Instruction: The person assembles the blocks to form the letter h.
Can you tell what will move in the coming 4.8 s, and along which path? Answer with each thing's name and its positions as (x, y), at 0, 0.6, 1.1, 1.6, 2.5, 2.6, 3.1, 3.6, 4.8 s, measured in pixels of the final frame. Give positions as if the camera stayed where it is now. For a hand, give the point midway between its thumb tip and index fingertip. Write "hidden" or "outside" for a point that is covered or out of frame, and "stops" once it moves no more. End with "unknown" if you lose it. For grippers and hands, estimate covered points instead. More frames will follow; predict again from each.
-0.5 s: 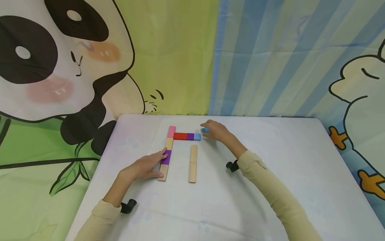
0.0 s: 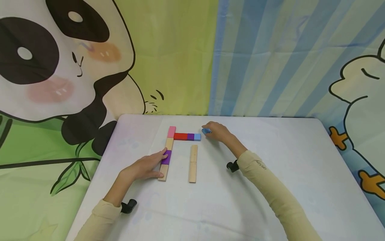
small light blue cube block: (206, 131) (206, 131) (205, 130) (194, 137) (194, 141) stops

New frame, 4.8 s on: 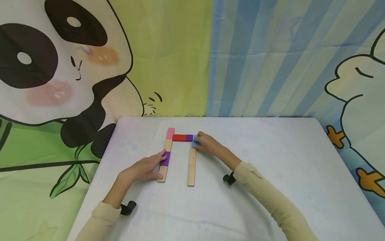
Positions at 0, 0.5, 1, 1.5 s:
right hand: (193, 145) (194, 142) (204, 141) (222, 142)

